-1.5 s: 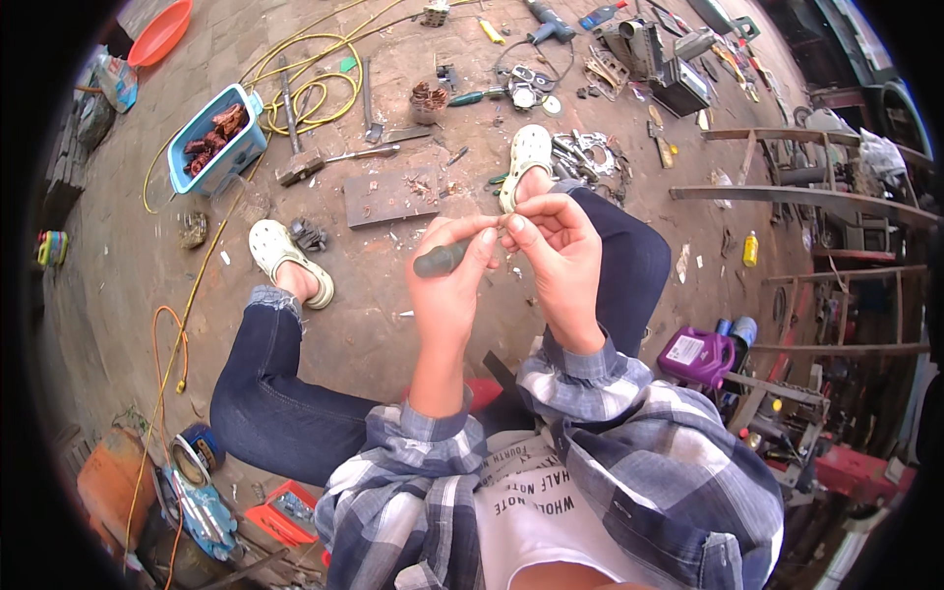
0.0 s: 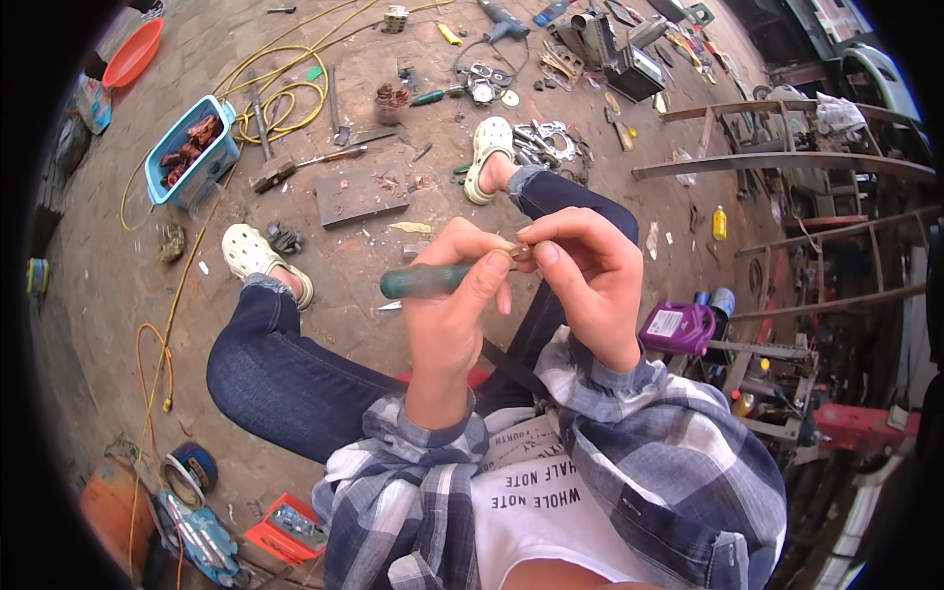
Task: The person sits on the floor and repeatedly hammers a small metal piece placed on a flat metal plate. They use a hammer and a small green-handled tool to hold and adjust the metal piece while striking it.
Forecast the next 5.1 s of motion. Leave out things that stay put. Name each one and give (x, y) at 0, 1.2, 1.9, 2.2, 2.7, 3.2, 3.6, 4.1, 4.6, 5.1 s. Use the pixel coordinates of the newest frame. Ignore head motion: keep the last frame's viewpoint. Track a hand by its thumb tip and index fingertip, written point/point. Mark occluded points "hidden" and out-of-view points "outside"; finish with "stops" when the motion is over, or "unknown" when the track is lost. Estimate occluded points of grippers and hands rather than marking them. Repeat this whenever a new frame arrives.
green-handled screwdriver: (435, 279) (260, 240) (268, 236) (348, 243) (346, 243) (346, 245) (349, 243) (366, 237) stops
small metal piece: (519, 251) (429, 231) (408, 248) (385, 215) (392, 208) (393, 206) (383, 222) stops
left hand: (503, 257)/(508, 251) (264, 211)/(267, 212) (272, 217)/(273, 213) (352, 231)/(352, 226) (353, 230)/(351, 226) (352, 232)/(350, 228) (356, 229)/(352, 227) (372, 230)/(367, 222) stops
right hand: (535, 251)/(528, 233) (439, 205)/(433, 217) (408, 248)/(412, 246) (386, 219)/(392, 211) (390, 213)/(394, 210) (392, 209)/(398, 207) (380, 215)/(383, 217) (385, 218)/(385, 209) stops

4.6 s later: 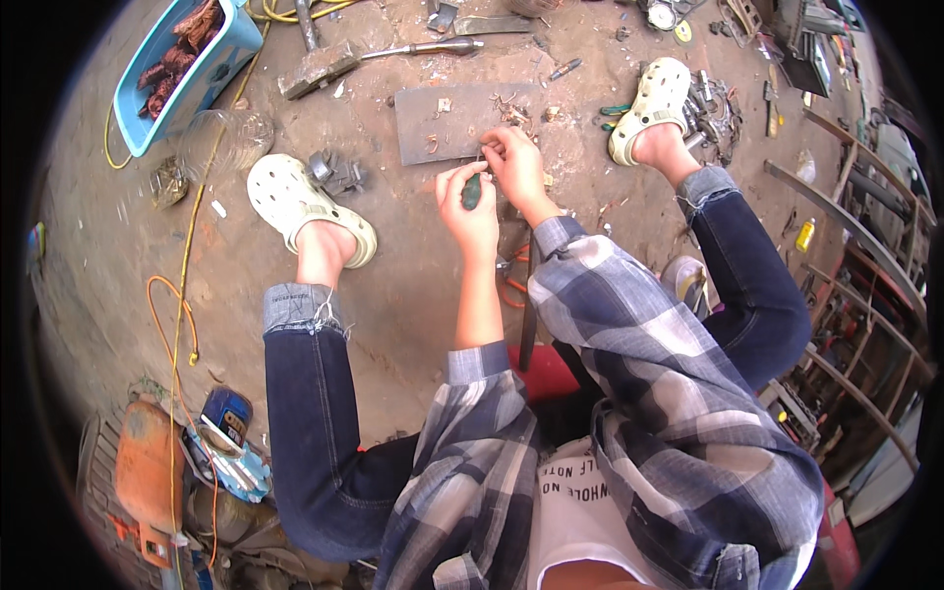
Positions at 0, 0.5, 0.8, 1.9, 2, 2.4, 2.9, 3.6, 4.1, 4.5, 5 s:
green-handled screwdriver: (472, 189) (472, 179) (471, 167) (523, 135) (526, 137) (540, 147) (556, 166) (548, 157) (534, 167) (523, 161) (398, 149)
hammer with dark handle: (533, 258) (533, 258) (537, 247) (546, 214) (565, 231) (583, 233) (602, 227) (597, 223) (564, 226) (585, 228) (536, 238)
left hand: (482, 180)/(480, 167) (481, 172)/(480, 161) (485, 159)/(483, 148) (523, 141)/(519, 131) (526, 141)/(521, 133) (538, 156)/(530, 141) (546, 163)/(541, 147) (540, 160)/(534, 144) (543, 167)/(539, 156) (514, 151)/(508, 141) (406, 151)/(397, 153)
right hand: (489, 150)/(488, 139) (496, 152)/(498, 140) (532, 233)/(555, 232) (581, 198)/(560, 234) (594, 214)/(577, 244) (615, 219)/(585, 249) (625, 224)/(602, 241) (629, 221)/(603, 247) (597, 225)/(583, 251) (612, 224)/(592, 251) (543, 244)/(551, 262)

